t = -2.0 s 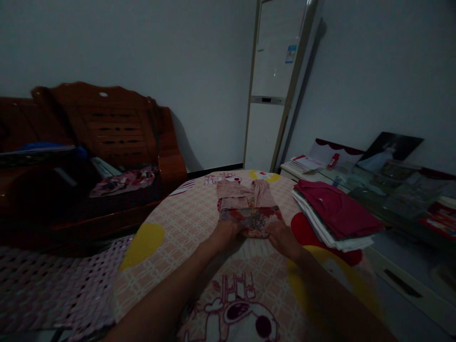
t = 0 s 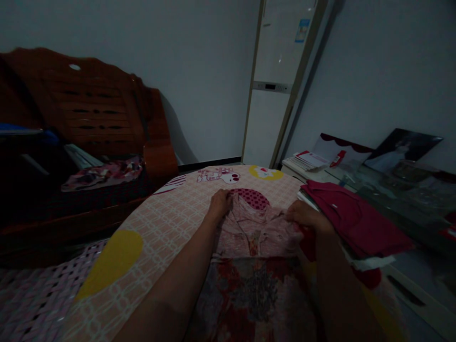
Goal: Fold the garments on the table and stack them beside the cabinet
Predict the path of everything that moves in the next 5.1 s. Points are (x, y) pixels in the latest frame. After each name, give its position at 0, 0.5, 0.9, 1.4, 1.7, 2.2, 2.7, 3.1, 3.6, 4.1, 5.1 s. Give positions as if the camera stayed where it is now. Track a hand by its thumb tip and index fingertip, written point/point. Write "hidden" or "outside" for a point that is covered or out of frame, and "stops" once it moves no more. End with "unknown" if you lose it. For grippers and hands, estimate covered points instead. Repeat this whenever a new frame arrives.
left hand: (230, 197)/(231, 194) (229, 193)/(230, 193) (221, 189)/(223, 190) (222, 187)/(224, 188) (222, 186)/(222, 185) (228, 195)/(236, 187) (221, 194)/(224, 189) (216, 197)/(216, 196) (216, 205)/(214, 206) (234, 192)/(237, 186) (222, 191)/(226, 187)
right hand: (286, 218)/(292, 224) (284, 214)/(277, 213) (281, 204)/(278, 206) (280, 200)/(278, 201) (280, 193)/(278, 191) (270, 209)/(265, 196) (276, 201)/(271, 197) (281, 204)/(282, 198) (272, 199)/(268, 198) (246, 226)/(238, 215) (245, 230)/(238, 219)

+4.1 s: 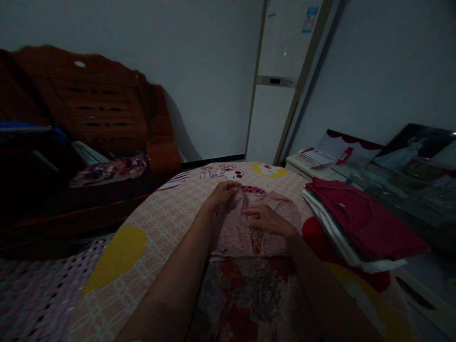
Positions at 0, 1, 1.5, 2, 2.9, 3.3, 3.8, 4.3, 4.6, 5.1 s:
left hand: (237, 189)/(240, 183) (225, 188)/(229, 185) (229, 187)/(226, 187) unknown

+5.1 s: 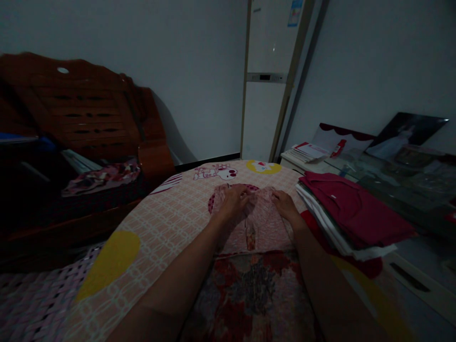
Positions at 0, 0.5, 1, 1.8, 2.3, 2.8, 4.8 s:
left hand: (247, 198)/(250, 197) (240, 200)/(245, 199) (220, 190)/(222, 183) (211, 192)/(212, 192) (223, 196)/(227, 189) (227, 195)/(230, 187) (222, 184)/(225, 181)
right hand: (273, 197)/(270, 200) (264, 201)/(262, 192) (264, 204)/(265, 192) (265, 204)/(266, 193) (265, 203)/(266, 193) (267, 200)/(265, 192) (279, 192)/(273, 186)

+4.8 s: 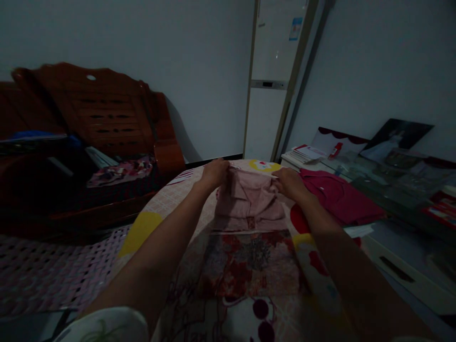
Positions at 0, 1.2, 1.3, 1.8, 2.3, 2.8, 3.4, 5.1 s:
pink floral shirt: (250, 235) (249, 242) (249, 242) (249, 240) (250, 238) (245, 226) (246, 230) (187, 230)
left hand: (229, 176)/(231, 174) (252, 231)/(255, 230) (251, 228)/(252, 229) (244, 223)/(241, 226) (212, 204)/(215, 198) (198, 199)/(198, 200) (209, 189)/(207, 185) (153, 156)/(161, 159)
right hand: (276, 184)/(271, 179) (255, 240)/(254, 234) (254, 238)/(251, 232) (255, 229)/(254, 233) (262, 231)/(264, 232) (248, 308)/(246, 305) (239, 258)/(242, 252) (192, 236)/(191, 230)

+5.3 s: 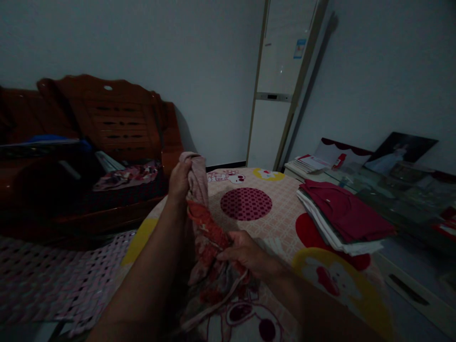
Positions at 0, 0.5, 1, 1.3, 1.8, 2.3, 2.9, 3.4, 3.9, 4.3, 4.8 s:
pink floral shirt: (210, 245) (241, 251) (241, 255) (238, 254) (239, 248) (244, 241) (247, 239) (246, 240) (248, 237) stops
left hand: (192, 158)/(195, 161) (256, 203)/(259, 201) (211, 215)/(209, 216) (212, 205)/(207, 207) (206, 202)/(205, 201) (216, 174)/(218, 171) (223, 184)/(222, 169) (205, 208)/(206, 210) (219, 241)/(222, 239) (232, 233)/(229, 234) (231, 230)/(229, 228)
right hand: (217, 258)/(213, 247) (293, 281)/(301, 285) (284, 207)/(280, 207) (268, 195)/(266, 190) (273, 190)/(275, 192) (286, 172)/(285, 171) (272, 184)/(267, 171) (283, 208)/(282, 210) (279, 230)/(283, 234) (278, 240)/(287, 247) (280, 243)/(280, 240)

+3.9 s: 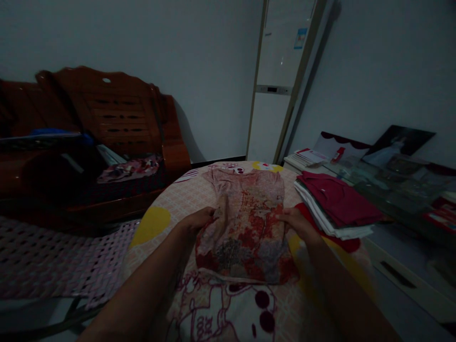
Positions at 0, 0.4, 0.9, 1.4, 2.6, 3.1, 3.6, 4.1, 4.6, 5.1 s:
pink floral shirt: (247, 223) (248, 225) (249, 224) (249, 217) (248, 219) (250, 220) (250, 219) (246, 213) (249, 210) (249, 210)
left hand: (219, 226)/(222, 225) (231, 220)/(228, 221) (230, 217)/(228, 216) (199, 212)/(197, 207) (204, 193)/(203, 194) unknown
right hand: (275, 218)/(279, 221) (274, 226)/(283, 233) (276, 228)/(276, 226) (295, 225)/(299, 224) (280, 199)/(284, 202) (289, 192)/(288, 193) (290, 192)/(289, 192) (232, 245)/(231, 243) (229, 233)/(231, 236) (231, 238)/(231, 236)

